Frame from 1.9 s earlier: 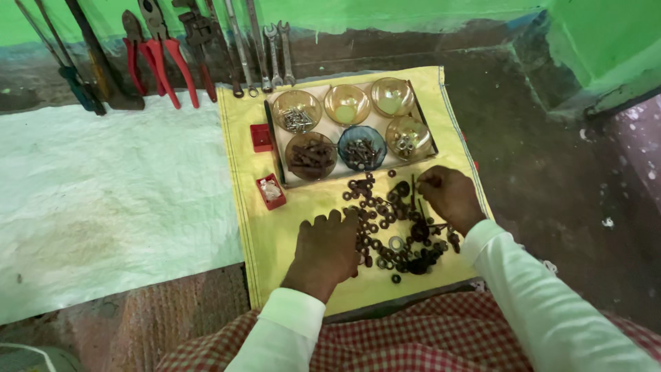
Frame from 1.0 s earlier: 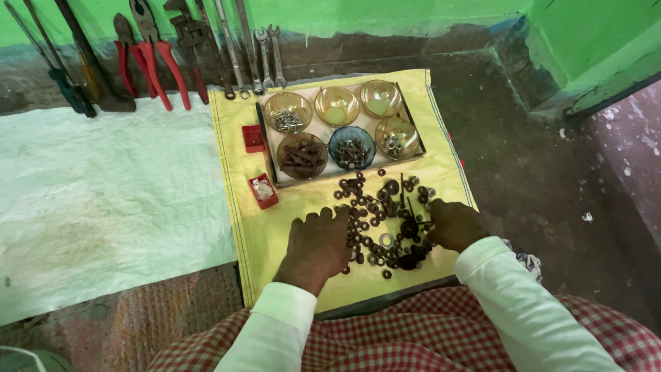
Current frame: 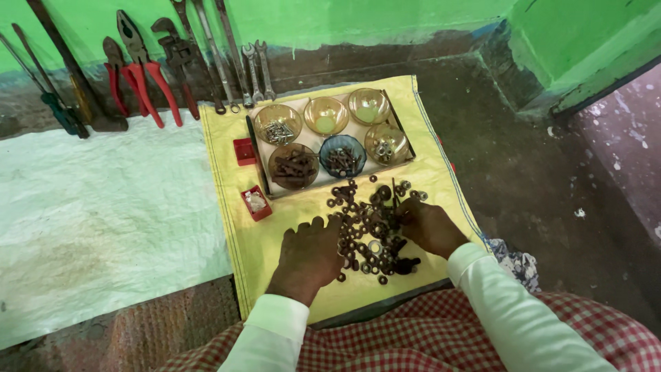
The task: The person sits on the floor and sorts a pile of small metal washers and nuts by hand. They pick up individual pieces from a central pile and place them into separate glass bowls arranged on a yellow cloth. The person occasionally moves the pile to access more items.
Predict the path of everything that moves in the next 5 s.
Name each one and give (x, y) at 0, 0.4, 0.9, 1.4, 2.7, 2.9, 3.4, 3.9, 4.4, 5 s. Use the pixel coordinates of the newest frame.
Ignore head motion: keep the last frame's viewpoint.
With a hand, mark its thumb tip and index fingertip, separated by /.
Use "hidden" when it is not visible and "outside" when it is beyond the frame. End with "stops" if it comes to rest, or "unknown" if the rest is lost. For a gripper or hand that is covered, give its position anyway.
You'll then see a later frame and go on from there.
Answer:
right hand: (404, 231)/(401, 214) (422, 279)/(425, 250) (393, 259)/(399, 239) (416, 274)/(416, 266) (402, 256)/(394, 253) (400, 253)/(392, 249) (392, 253)/(385, 248) (394, 258)/(386, 251) (389, 247)/(382, 240) (397, 200)/(395, 188)

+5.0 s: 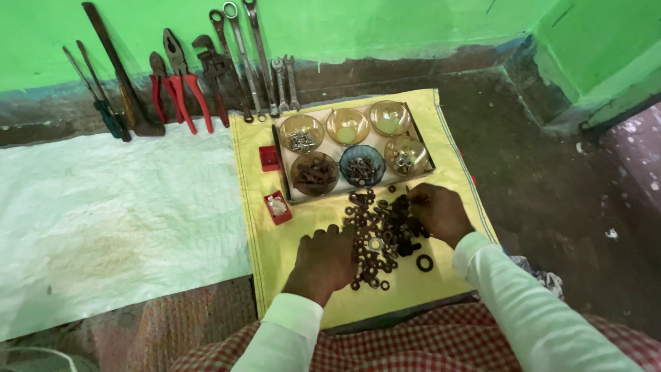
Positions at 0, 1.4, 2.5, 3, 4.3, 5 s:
small metal nut: hidden hidden hidden (402, 232) (420, 164) hidden
right hand: (413, 208)/(411, 196) (403, 250)/(400, 245) (399, 257)/(385, 248) (399, 241)/(401, 228) (418, 169)/(423, 159) (404, 219)/(404, 214)

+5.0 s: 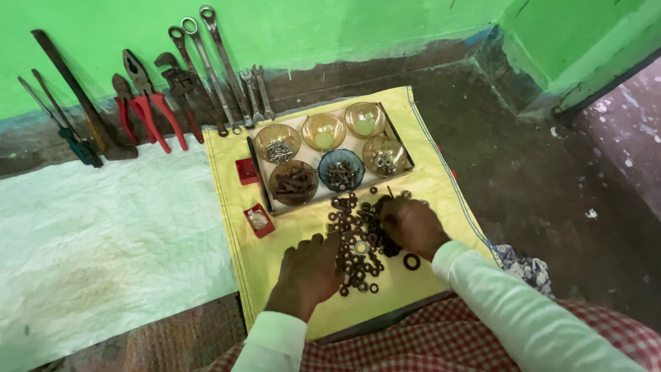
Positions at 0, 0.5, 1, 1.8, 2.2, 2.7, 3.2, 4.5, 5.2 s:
small metal nut: hidden hidden hidden hidden hidden hidden (382, 235) (391, 168) hidden
right hand: (385, 225)/(384, 219) (389, 253)/(389, 252) (388, 253)/(385, 247) (393, 249)/(388, 243) (385, 251)/(381, 244) (388, 254)/(376, 249) (384, 248)/(381, 239) (390, 171)/(393, 165) (401, 231)/(397, 226)

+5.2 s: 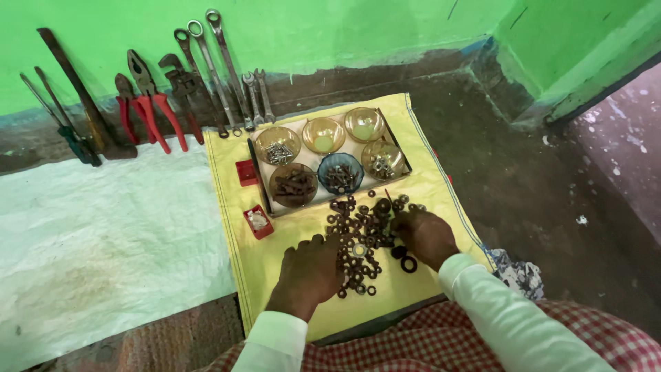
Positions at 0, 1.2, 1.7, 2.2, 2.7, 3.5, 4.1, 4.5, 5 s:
small metal nut: hidden hidden (392, 212) (393, 176) (387, 172) hidden hidden hidden hidden
right hand: (399, 231)/(395, 227) (390, 235)/(387, 223) (393, 219)/(394, 206) (393, 184)/(396, 170) (390, 177)/(393, 166) (388, 233)/(390, 228) stops

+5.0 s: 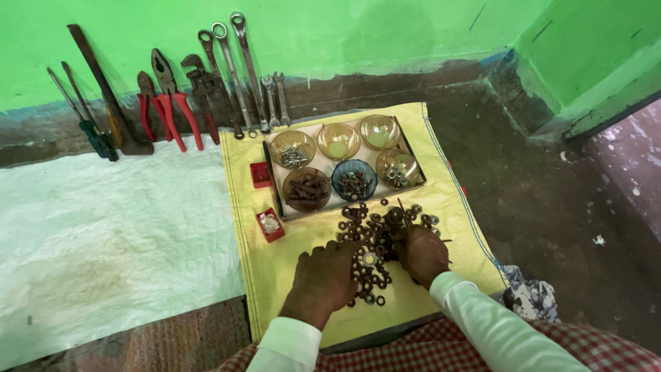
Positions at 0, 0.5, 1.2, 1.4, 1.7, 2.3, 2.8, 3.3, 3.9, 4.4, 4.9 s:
small metal nut: hidden hidden (403, 213) (402, 200) (397, 180) hidden hidden hidden hidden hidden hidden
small metal nut: hidden hidden hidden hidden hidden hidden hidden hidden hidden (402, 238) (409, 216)
right hand: (396, 245)/(399, 239) (394, 243)/(399, 238) (405, 218)/(404, 211) (404, 201)/(405, 194) (403, 186)/(401, 179) (400, 193)/(401, 189) (404, 244)/(405, 239) (405, 257)/(402, 251) (403, 254)/(405, 249) (402, 245)/(403, 234) (412, 220)/(412, 210)

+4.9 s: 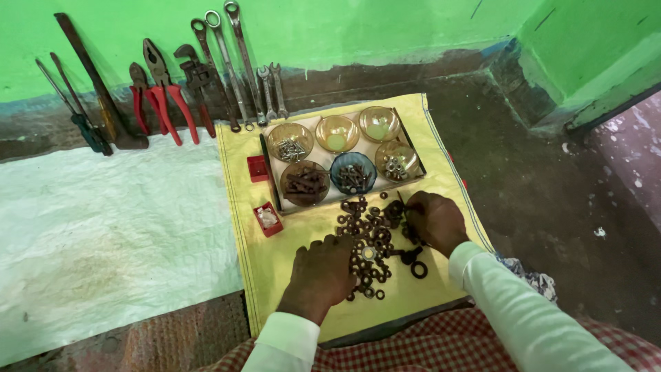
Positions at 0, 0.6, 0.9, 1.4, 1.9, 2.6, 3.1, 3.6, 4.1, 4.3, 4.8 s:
small metal nut: (407, 209) (411, 167) (411, 164) hidden hidden hidden hidden hidden hidden hidden hidden
small metal nut: hidden hidden hidden hidden hidden hidden hidden (426, 223) (420, 211) (419, 207) (419, 183)
right hand: (409, 213)/(409, 203) (413, 171)/(415, 164) (416, 168)/(418, 161) (433, 213)/(432, 208) (430, 225)/(427, 218) (430, 232)/(423, 224) (429, 229)/(427, 223) (424, 226)/(425, 219) (420, 218)/(422, 209) (419, 210)/(423, 201) (419, 189)/(422, 182)

